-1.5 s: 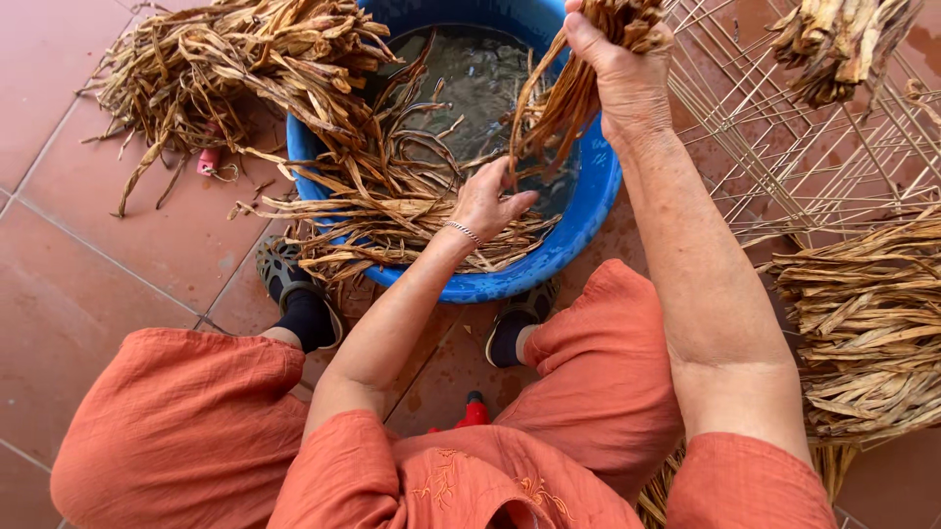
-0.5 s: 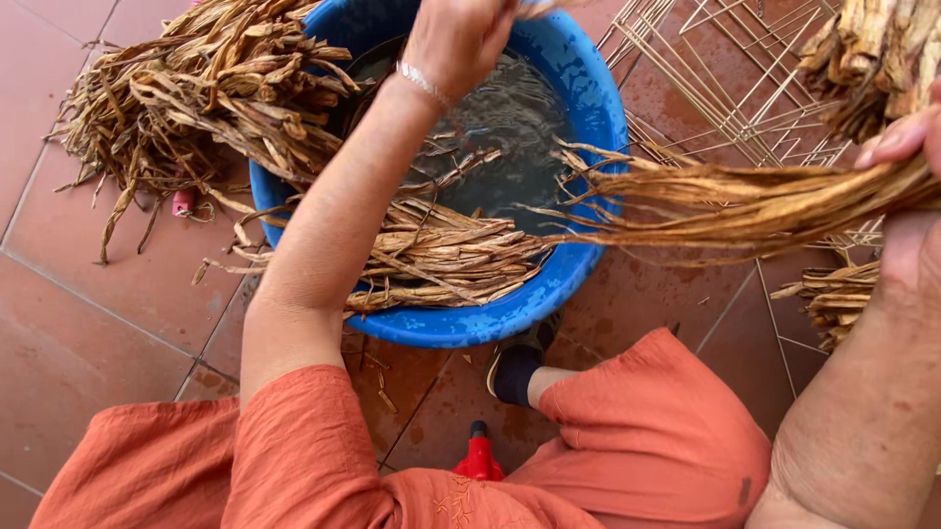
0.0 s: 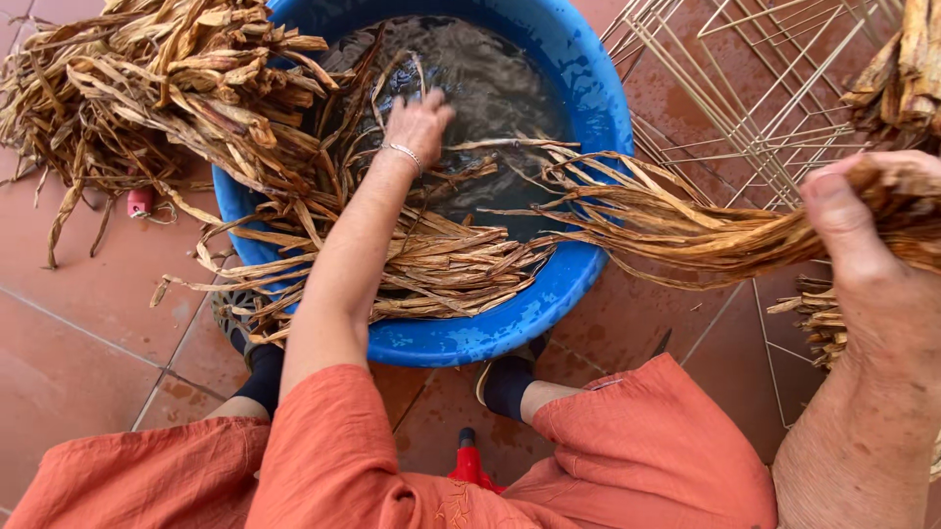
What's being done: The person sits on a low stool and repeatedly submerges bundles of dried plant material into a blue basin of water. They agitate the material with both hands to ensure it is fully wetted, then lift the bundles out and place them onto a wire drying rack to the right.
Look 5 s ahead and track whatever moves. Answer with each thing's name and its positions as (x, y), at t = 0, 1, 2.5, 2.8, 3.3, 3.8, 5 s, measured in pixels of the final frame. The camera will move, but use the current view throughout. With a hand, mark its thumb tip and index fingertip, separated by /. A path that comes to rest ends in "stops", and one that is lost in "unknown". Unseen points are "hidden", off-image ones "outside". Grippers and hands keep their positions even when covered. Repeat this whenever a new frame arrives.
thick bundle of dried brown stalks: (757, 235) (739, 233) (578, 177) (546, 189) (522, 206) (540, 217) (591, 156)
left hand: (426, 134)/(445, 119) (457, 113)/(449, 91) (502, 183)/(507, 163) (492, 170)/(498, 152) (447, 188)/(458, 183) (480, 213)/(480, 179) (527, 204)/(535, 227)
right hand: (822, 183)/(828, 193) (818, 193)/(808, 210) (549, 123)/(548, 105) (501, 148)/(501, 129) (466, 163)/(475, 147) (495, 166)/(500, 145) (602, 53)/(596, 74)

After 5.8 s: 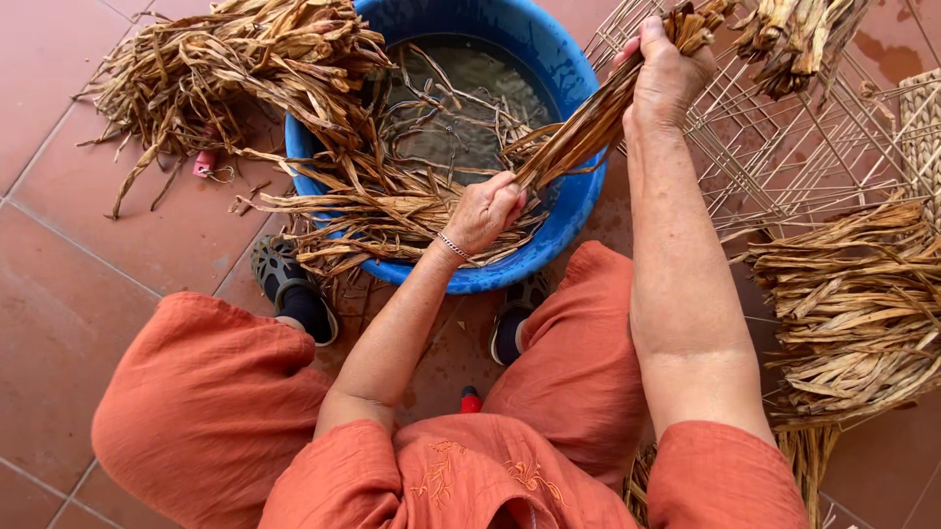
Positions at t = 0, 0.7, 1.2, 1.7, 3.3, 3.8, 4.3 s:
thick bundle of dried brown stalks: (603, 115) (607, 117) (610, 133) (550, 163) (591, 126) (595, 119) (599, 112)
left hand: (512, 190)/(513, 207) (493, 218)/(496, 235) (470, 186)/(479, 202) (513, 153)/(524, 172) (501, 194)/(507, 213) (472, 250)/(475, 270) (441, 271)/(446, 278)
right hand: (654, 15)/(651, 24) (673, 14)/(670, 27) (616, 53)/(614, 54) (501, 124)/(513, 131) (592, 35)/(607, 27) unknown

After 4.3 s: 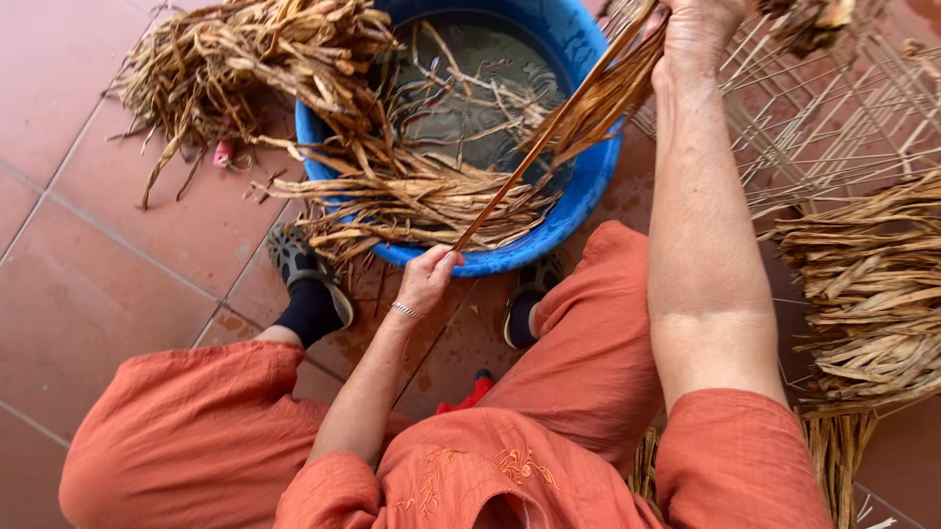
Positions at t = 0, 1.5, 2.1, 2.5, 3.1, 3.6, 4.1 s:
thick bundle of dried brown stalks: (617, 81) (655, 60) (581, 88) (576, 92) (596, 83) (539, 150) (521, 132)
left hand: (455, 254)/(460, 262) (398, 212)/(376, 184) (535, 81)/(541, 85) (528, 91)/(540, 112) (463, 107)/(464, 116) (478, 133)/(476, 125) (491, 96)/(485, 88)
right hand: outside outside (542, 37)/(548, 40) (542, 28)/(548, 35) (564, 42)/(576, 15) (489, 126)/(500, 100) (492, 86)/(492, 74)

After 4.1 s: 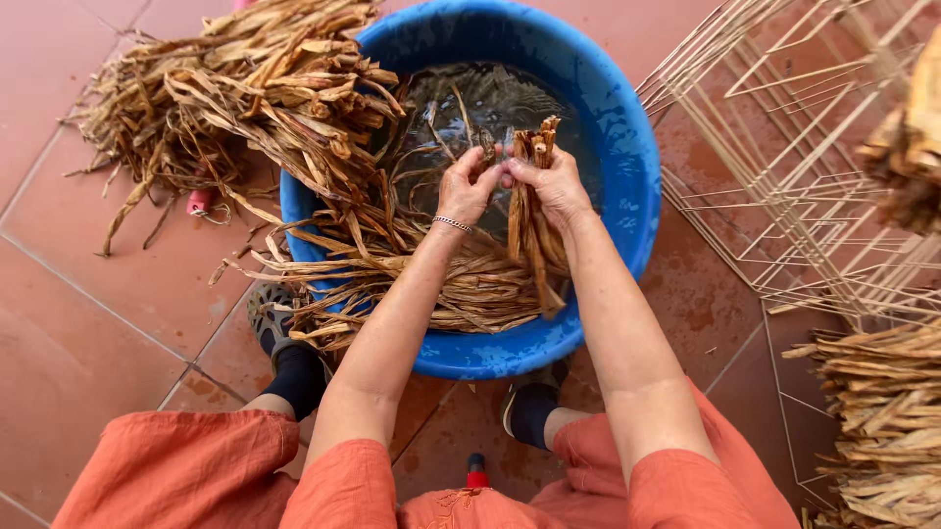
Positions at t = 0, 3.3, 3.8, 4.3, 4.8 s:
thick bundle of dried brown stalks: (535, 213) outside outside (900, 209) (900, 209)
long pale single stalk: hidden (547, 203) (547, 203) (547, 203) (509, 170)
left hand: (504, 166)/(497, 153) outside (531, 183)/(544, 177) (457, 260)/(459, 251) (477, 321)/(482, 279)
right hand: (507, 161)/(507, 145) outside (855, 44)/(867, 35) (900, 127)/(880, 123) (545, 227)/(542, 221)

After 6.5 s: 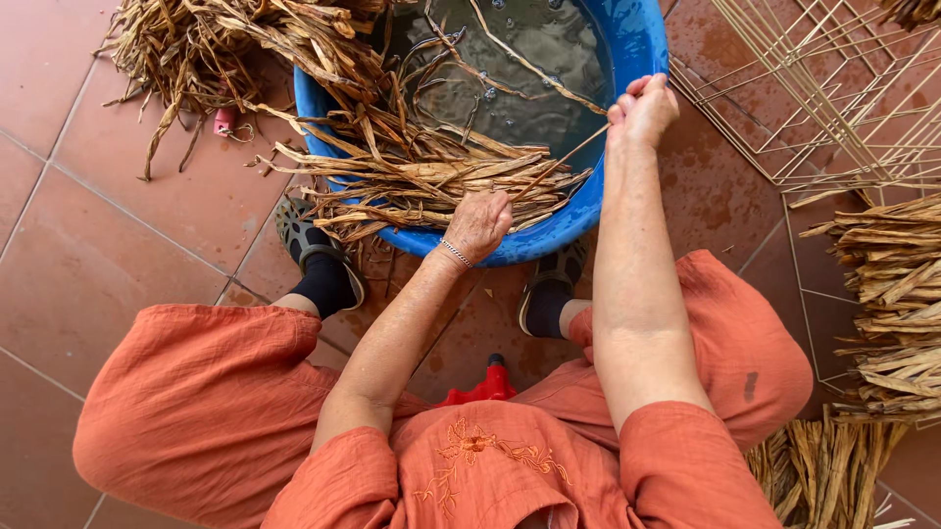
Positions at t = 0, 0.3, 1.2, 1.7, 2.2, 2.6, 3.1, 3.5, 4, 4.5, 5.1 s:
thin bundle of dried brown stalks: (562, 159) (571, 174) (544, 149) (542, 149) (568, 148) (583, 150) (599, 154) (617, 162) (632, 162) (567, 151) (561, 130)
left hand: (508, 207)/(505, 210) (481, 226)/(479, 227) (525, 140)/(526, 144) (538, 136)/(541, 152) (552, 165)/(553, 170) (535, 191)/(533, 197) (505, 222)/(504, 224) (467, 227)/(464, 232) (479, 173)/(479, 165) (487, 149)/(483, 153) (560, 111)/(556, 117)
right hand: (673, 50)/(653, 67) (730, 73)/(701, 86) (544, 122)/(539, 126) (542, 107)/(525, 114) (628, 62)/(605, 67) (678, 46)/(659, 49) (727, 59)/(710, 54) (778, 80)/(760, 72) (722, 47)/(700, 59) (549, 103)/(552, 113) (561, 80)/(544, 88)

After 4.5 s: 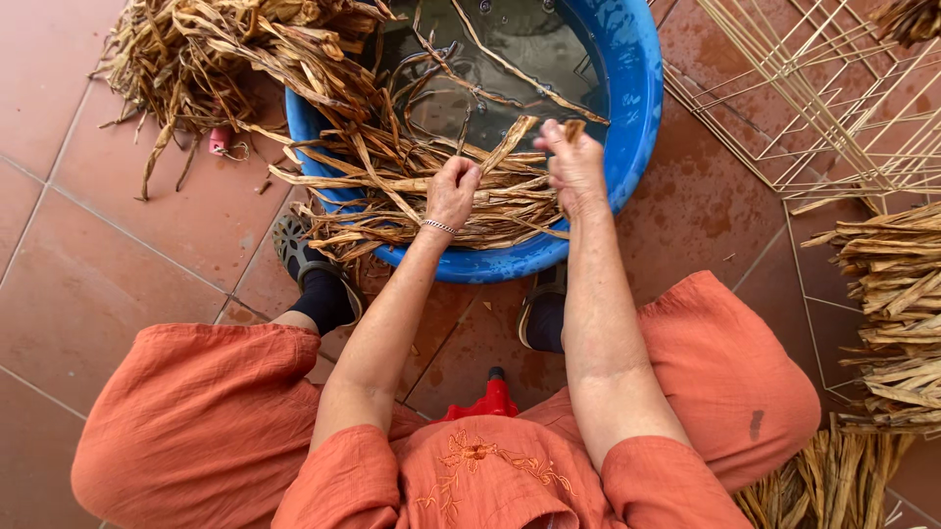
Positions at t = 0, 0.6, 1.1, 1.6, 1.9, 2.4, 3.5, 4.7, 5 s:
thin bundle of dried brown stalks: (563, 165) (556, 144) (594, 158) (625, 157) (638, 166) (608, 170) (553, 136) (634, 162) (624, 184)
left hand: (482, 162)/(479, 167) (555, 124)/(551, 129) (558, 190)/(552, 192) (488, 230)/(483, 231) (458, 229)/(453, 230) (487, 159)/(492, 152) (531, 97)/(533, 90) (469, 226)/(467, 229) (490, 183)/(503, 170)
right hand: (544, 117)/(546, 126) (555, 94)/(538, 102) (686, 58)/(669, 69) (789, 61)/(769, 60) (794, 69)/(766, 77) (613, 97)/(628, 103) (546, 73)/(539, 73) (739, 84)/(728, 83) (680, 103)/(673, 106)

